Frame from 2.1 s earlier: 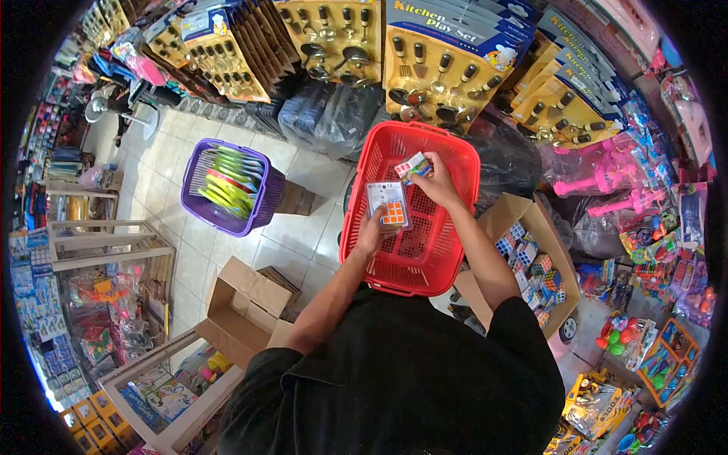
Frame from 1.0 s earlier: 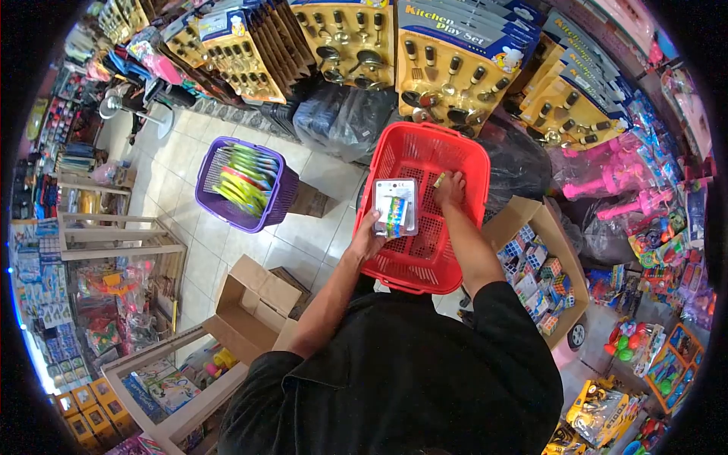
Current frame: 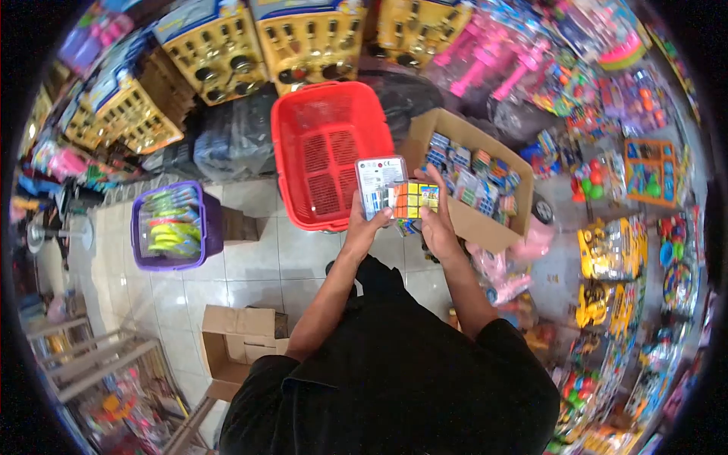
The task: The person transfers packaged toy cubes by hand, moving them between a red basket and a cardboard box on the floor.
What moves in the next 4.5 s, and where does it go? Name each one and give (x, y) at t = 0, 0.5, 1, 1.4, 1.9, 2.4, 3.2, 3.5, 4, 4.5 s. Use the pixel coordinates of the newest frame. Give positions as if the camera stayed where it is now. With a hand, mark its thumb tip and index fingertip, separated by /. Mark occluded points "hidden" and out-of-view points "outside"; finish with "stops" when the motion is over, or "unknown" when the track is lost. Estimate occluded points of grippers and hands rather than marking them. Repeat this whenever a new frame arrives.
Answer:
puzzle cube in white blister pack: (381, 185) (463, 204) (504, 200) (505, 207) stops
small wrapped cube with blue-green label: (387, 202) (469, 216) hidden hidden hidden hidden hidden hidden hidden hidden
black-edged puzzle cube with yellow and orange faces: (414, 200) (492, 227) (530, 207) (525, 209) (528, 204) (496, 174) (448, 155) (431, 163) stops
left hand: (389, 207)/(375, 188) (476, 223)/(460, 205) (518, 206)/(501, 193) (513, 212)/(503, 208) (521, 209)/(511, 210) (474, 175)/(469, 167) (430, 170)/(426, 170) (430, 172)/(426, 175) (440, 176)/(437, 168) (460, 213)/(453, 211)
right hand: (425, 204)/(428, 170) (499, 233)/(488, 222) (536, 208)/(525, 205) (531, 210)/(520, 208) (535, 205)/(524, 204) (509, 172)/(495, 174) (453, 153)/(451, 152) (440, 163)/(441, 156) (443, 163)/(446, 156) (454, 234)/(453, 233)

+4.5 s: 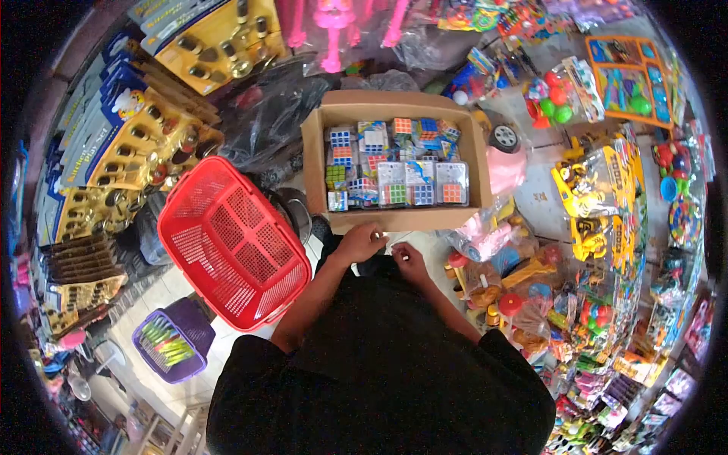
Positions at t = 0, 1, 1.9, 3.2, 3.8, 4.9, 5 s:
left hand: (386, 240)/(378, 237) (419, 236)/(416, 231) (456, 203)/(444, 189) (389, 213)/(391, 183) (344, 194)/(312, 187) (391, 213)/(353, 180) (403, 216)/(367, 178)
right hand: (393, 252)/(393, 248) (484, 210)/(476, 206) (464, 212)/(473, 196) (484, 201)/(500, 189) (425, 192)/(448, 171) (442, 193)/(456, 168) (450, 190)/(464, 166)

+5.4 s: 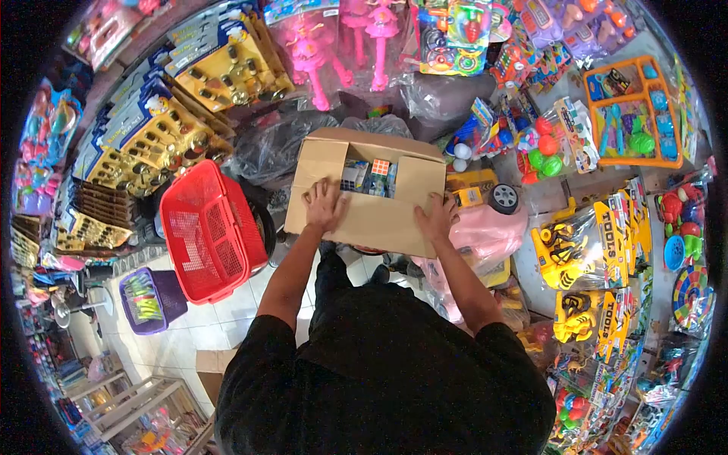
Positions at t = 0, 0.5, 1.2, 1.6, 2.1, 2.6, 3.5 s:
cardboard box of puzzle cubes: (369, 191) (367, 187) (371, 187) (371, 192) (368, 204) stops
left hand: (346, 201)/(335, 181) (310, 155)/(296, 140) (314, 155)/(316, 139) (316, 160)/(316, 140) (304, 163)/(312, 150) (304, 179)/(300, 173) (302, 186)/(309, 186)
right hand: (417, 210)/(434, 193) (436, 155)/(445, 154) (446, 169)/(449, 164) (449, 177)/(447, 174) (448, 186)/(444, 179) (438, 202)/(442, 196) (442, 218)/(437, 214)

